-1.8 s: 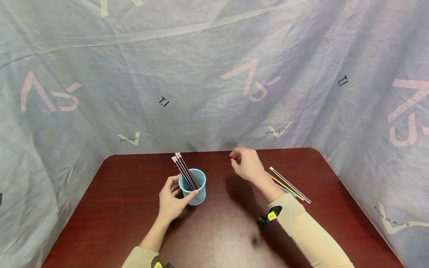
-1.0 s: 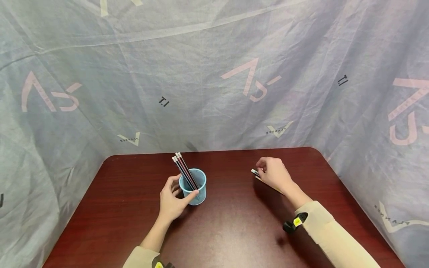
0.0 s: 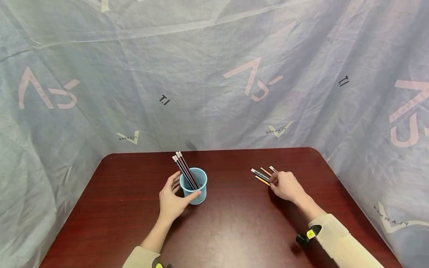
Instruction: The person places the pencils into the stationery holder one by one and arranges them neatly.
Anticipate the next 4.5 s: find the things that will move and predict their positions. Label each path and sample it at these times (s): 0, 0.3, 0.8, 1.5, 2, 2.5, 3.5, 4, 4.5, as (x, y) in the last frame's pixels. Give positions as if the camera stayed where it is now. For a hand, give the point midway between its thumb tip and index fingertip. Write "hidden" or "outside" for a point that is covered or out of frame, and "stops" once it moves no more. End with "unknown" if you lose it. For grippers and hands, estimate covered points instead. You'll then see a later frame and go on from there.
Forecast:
yellow pencil: (271, 186) (270, 188) (268, 182) (243, 154) (221, 149) (201, 156) (194, 169) stops
right hand: (273, 183) (271, 187) (264, 175) (243, 146) (223, 144) (203, 151) (194, 166) stops

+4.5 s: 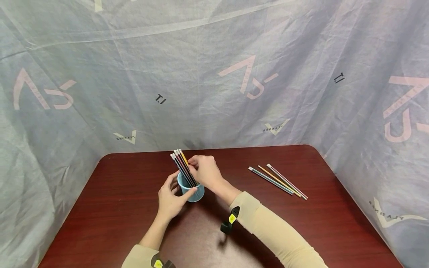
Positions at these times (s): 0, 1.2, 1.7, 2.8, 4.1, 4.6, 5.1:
right hand: (190, 164) (222, 155) (240, 152) (278, 161) (271, 179) stops

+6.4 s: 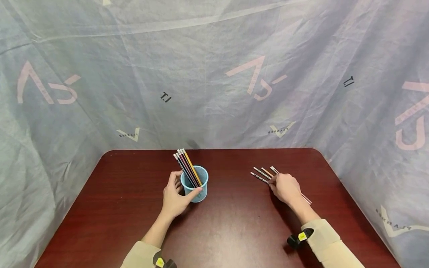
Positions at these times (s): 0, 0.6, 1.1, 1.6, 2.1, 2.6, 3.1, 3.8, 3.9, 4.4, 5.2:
dark blue patterned pencil: (271, 185) (271, 185) (271, 185) (265, 176) (249, 164) (236, 158) (216, 154) (194, 162) (193, 163) (190, 169) (187, 172)
right hand: (272, 184) (272, 184) (272, 184) (265, 174) (250, 163) (237, 158) (218, 153) (195, 160) (194, 162) (193, 168) (192, 174)

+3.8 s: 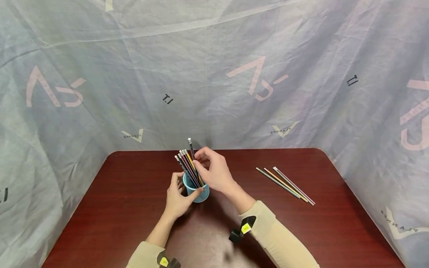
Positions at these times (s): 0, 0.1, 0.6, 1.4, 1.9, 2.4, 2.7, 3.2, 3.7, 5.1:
dark blue patterned pencil: (195, 162) (194, 163) (191, 170) (189, 173) stops
right hand: (196, 160) (195, 162) (195, 169) (193, 174) (193, 175) (197, 171) (203, 166) (221, 160) (245, 161) (278, 182)

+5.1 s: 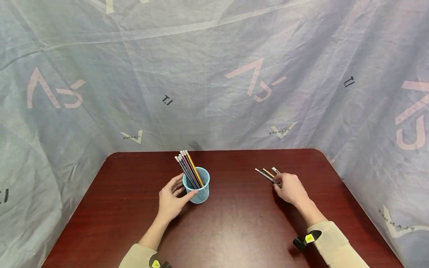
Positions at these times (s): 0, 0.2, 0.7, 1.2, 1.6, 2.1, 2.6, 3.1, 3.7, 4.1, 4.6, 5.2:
green pencil: (276, 183) (277, 185) (275, 187) (272, 181) (266, 175) (248, 171) (231, 168) (215, 158) (201, 153) (194, 162) (192, 171) (191, 173)
right hand: (277, 182) (277, 183) (276, 186) (273, 181) (267, 175) (249, 172) (232, 168) (218, 157) (203, 153) (196, 161) (195, 169) (195, 172)

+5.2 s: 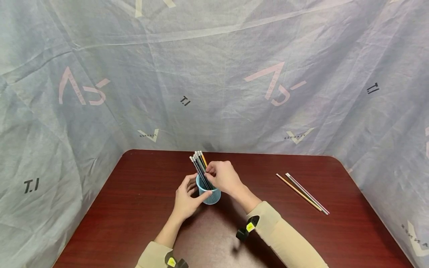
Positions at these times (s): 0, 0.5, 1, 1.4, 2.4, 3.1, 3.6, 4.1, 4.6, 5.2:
orange-yellow pencil: (298, 192) (298, 192) (298, 192) (298, 192) (298, 192) (296, 194) (285, 174) (259, 152) (231, 150) (217, 162)
right hand: (209, 173) (209, 172) (232, 164) (272, 161) (290, 184) (288, 186) (279, 163) (261, 142) (235, 142) (220, 153)

